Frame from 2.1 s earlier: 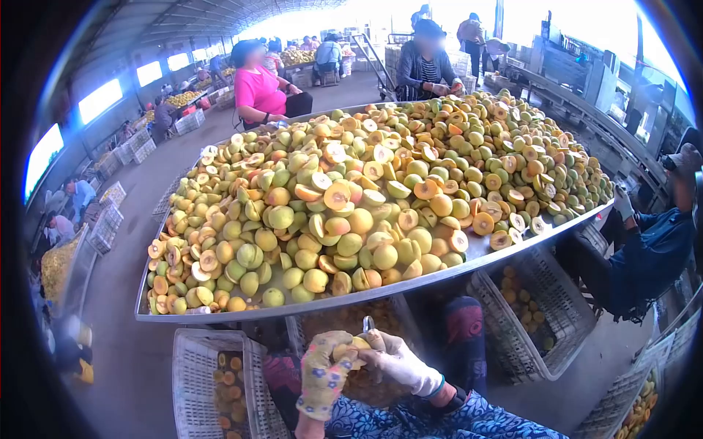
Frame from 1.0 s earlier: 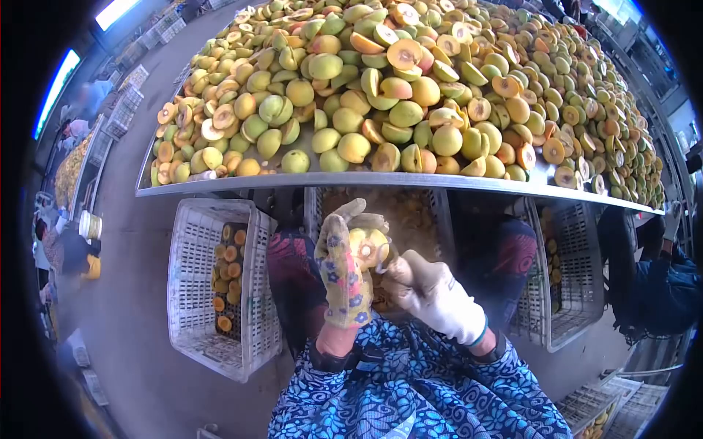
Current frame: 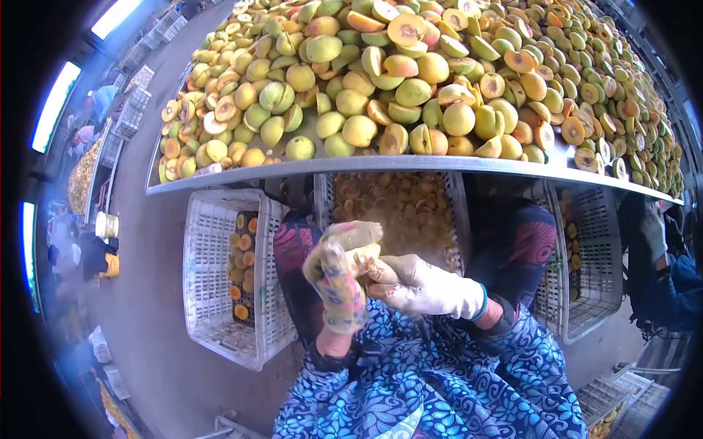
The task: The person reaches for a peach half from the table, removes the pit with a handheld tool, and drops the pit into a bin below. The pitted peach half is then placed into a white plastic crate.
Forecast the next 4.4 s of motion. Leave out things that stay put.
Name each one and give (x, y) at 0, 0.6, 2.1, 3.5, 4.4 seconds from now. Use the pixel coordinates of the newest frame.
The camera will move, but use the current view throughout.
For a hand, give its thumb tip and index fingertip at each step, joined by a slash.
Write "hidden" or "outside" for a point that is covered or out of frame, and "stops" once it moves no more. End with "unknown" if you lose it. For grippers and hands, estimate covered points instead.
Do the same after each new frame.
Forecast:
metal pitting tool: (371, 269) (376, 265) hidden (328, 262) (333, 256)
peach half: hidden hidden (276, 96) (306, 261) (319, 242)
left hand: (321, 257)/(362, 229) (374, 217)/(385, 245) (279, 103)/(264, 84) (278, 241)/(309, 226) (290, 223)/(331, 219)
right hand: (371, 292)/(364, 281) (376, 296)/(377, 298) (401, 284)/(409, 274) (323, 289)/(328, 276) (333, 286)/(336, 290)

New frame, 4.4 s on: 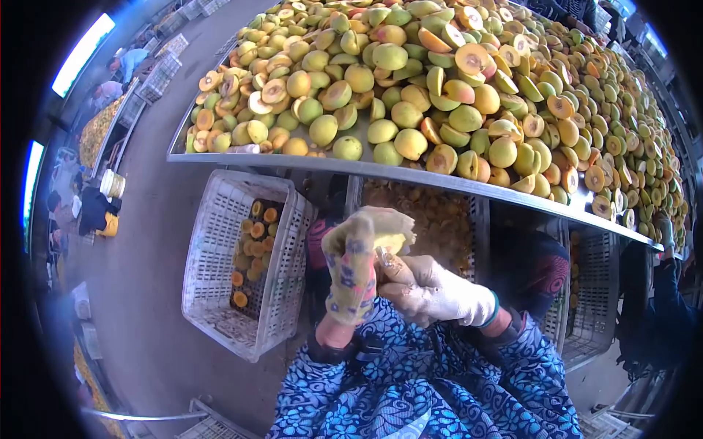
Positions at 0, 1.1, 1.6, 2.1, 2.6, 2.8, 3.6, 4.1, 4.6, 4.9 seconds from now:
metal pitting tool: (384, 259) (389, 258) (397, 267) (402, 272) (428, 257) (447, 261) (416, 227) (419, 249) (404, 259) (403, 266)
peach half: (411, 143) (411, 143) (411, 143) (416, 139) (410, 147) (397, 138) (366, 244) (394, 240) (392, 248) (401, 250)
left hand: (369, 220)/(398, 224) (366, 189)/(412, 232) (237, 190)/(236, 188) (417, 152)/(425, 130) (426, 163)/(420, 133) (403, 132)/(403, 119) (325, 222)/(373, 212) (358, 213)/(400, 213) (373, 232)/(397, 221) (391, 233)/(405, 227)
right hand: (383, 288)/(379, 293) (395, 292)/(406, 305) (421, 311)/(420, 301) (404, 296)/(411, 281) (423, 287)/(426, 279) (439, 288)/(442, 284) (414, 259)/(420, 233) (410, 281)/(413, 267) (398, 286)/(411, 274) (401, 284)/(406, 272)

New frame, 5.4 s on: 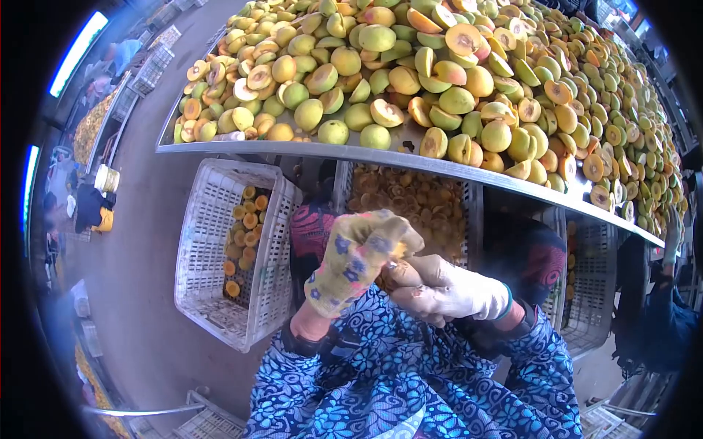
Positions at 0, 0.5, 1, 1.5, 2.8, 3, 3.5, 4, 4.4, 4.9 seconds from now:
metal pitting tool: (395, 270) (421, 226) (397, 285) (403, 267) (395, 233) (393, 241) (389, 251) (371, 256) (404, 274) (388, 255)
peach half: (393, 252) (393, 213) hidden hidden hidden hidden hidden hidden hidden hidden
peach half: (309, 114) (309, 114) (309, 114) (282, 93) (388, 217) (390, 224) (390, 226) (387, 221) (212, 229) hidden
left hand: (396, 217)/(406, 241) (342, 192)/(376, 204) (228, 190)/(219, 154) (261, 83)/(280, 71) (393, 191)/(405, 204) (413, 202)/(416, 214) (376, 199)/(399, 209) (356, 169)/(404, 196) (202, 186)/(190, 173) (347, 101)/(329, 93)
right hand: (396, 291)/(393, 290) (430, 262)/(424, 279) (406, 302)/(415, 287) (412, 280)/(420, 269) (401, 260)/(392, 236) (393, 267)/(383, 253) (381, 279)/(376, 278) (396, 311)/(389, 312) (406, 292)/(410, 280) (395, 277)/(405, 266)

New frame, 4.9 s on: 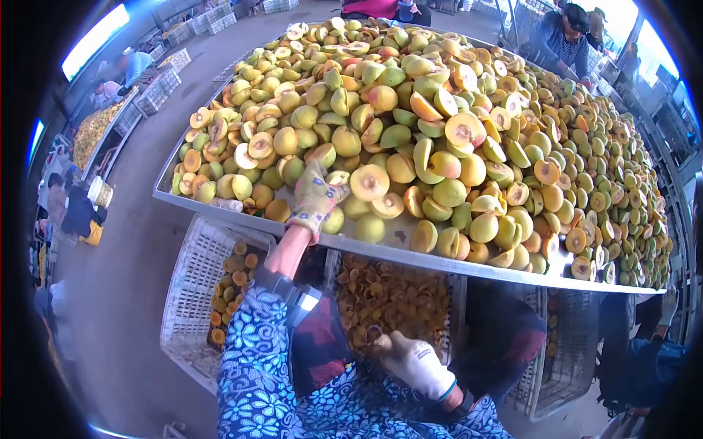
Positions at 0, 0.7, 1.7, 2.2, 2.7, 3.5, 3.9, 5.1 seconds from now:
metal pitting tool: (376, 337) (395, 318) (398, 348) (395, 355) (384, 363) (400, 321) (384, 359) (378, 355)
peach half: (336, 180) (394, 312) (396, 340) (407, 342) (377, 333) (335, 317) hidden hidden
peach half: (369, 182) (369, 182) (369, 182) (369, 182) (369, 182) (369, 182) (369, 182) (372, 351)
left hand: (346, 188)/(328, 175) (379, 297)/(399, 298) (378, 321)/(392, 317) (413, 329)/(415, 329) (401, 337)/(401, 334) (313, 281)/(343, 298) (269, 247)/(260, 214) (349, 343)/(382, 328)
right hand: (382, 357)/(392, 347) (391, 348)/(396, 323) (394, 370)/(389, 351) (390, 383)/(385, 381) (382, 386)/(382, 387) (395, 360)/(398, 362) (390, 369)/(388, 356) (371, 384)/(377, 369)

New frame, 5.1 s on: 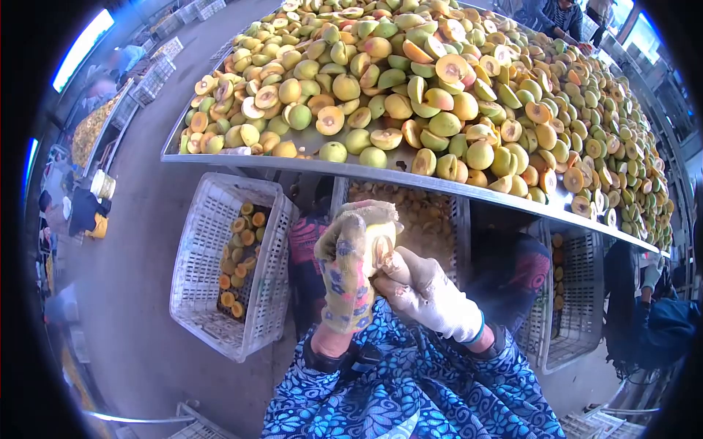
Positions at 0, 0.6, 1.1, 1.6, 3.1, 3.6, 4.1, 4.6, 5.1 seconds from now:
metal pitting tool: (384, 256) (392, 267) (397, 257) hidden (460, 202) (419, 240) (433, 239) (448, 214) (460, 221)
peach half: (378, 244) (389, 245) (406, 243) (249, 244) hidden hidden hidden hidden hidden
peach half: (330, 120) (330, 120) (330, 120) (330, 120) (385, 215) (407, 225) (421, 239) (424, 242) (386, 226)
left hand: (354, 220)/(387, 216) (374, 234)/(389, 223) (404, 216)/(420, 240) (249, 223)/(252, 224) (347, 182)/(387, 154) (378, 202)/(408, 193) (412, 226)/(419, 220) (437, 238)/(433, 229) (350, 196)/(385, 191)
right hand: (378, 287)/(384, 275) (391, 289)/(381, 289) (409, 280)/(412, 301) (403, 310)/(399, 299) (446, 212)/(446, 211) (411, 265)/(424, 256) (422, 268)/(435, 233) (442, 260)/(428, 239) (450, 249)/(460, 241)

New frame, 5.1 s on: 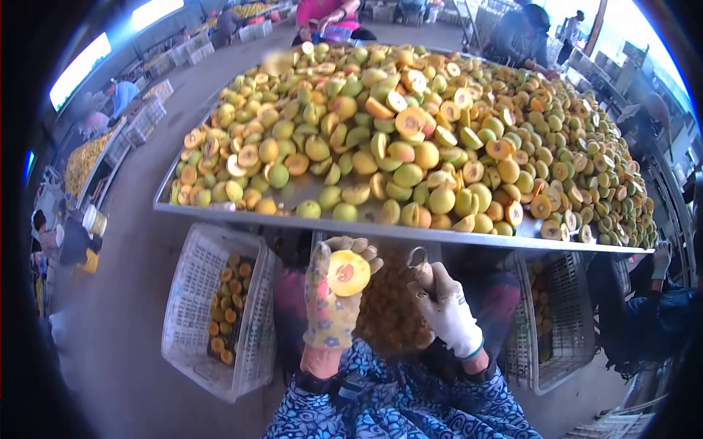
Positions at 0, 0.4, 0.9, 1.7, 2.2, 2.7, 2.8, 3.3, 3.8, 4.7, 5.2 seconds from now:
metal pitting tool: (418, 263) (373, 287) (374, 286) (374, 285) (389, 298) (354, 331) (346, 331) (330, 298) (354, 304) (375, 308) (398, 216)
peach half: (346, 272) (363, 279) (372, 274) (379, 268) (389, 283) (376, 285) (373, 285) (361, 287) hidden hidden hidden
peach half: (345, 213) (345, 213) (345, 213) (345, 213) (345, 213) (345, 213) (345, 213) (345, 213) (345, 213) (345, 201) (370, 221)
left hand: (314, 249)/(345, 242) (343, 263)/(363, 253) (361, 253)/(371, 254) (384, 243)/(388, 253) (407, 267)/(405, 268) (371, 319)/(377, 312) (366, 310)/(372, 310) (349, 247)/(381, 274) (207, 268)/(196, 249) (373, 220)/(356, 198) (373, 219)/(368, 203)
right hand: (411, 289)/(420, 281) (363, 311)/(367, 304) (366, 304)/(359, 298) (367, 304)/(356, 298) (383, 313)/(387, 326) (350, 358)/(353, 357) (349, 349)/(353, 362) (345, 324)/(340, 333) (367, 329)/(370, 329) (375, 318)/(380, 319) (387, 232)/(383, 232)

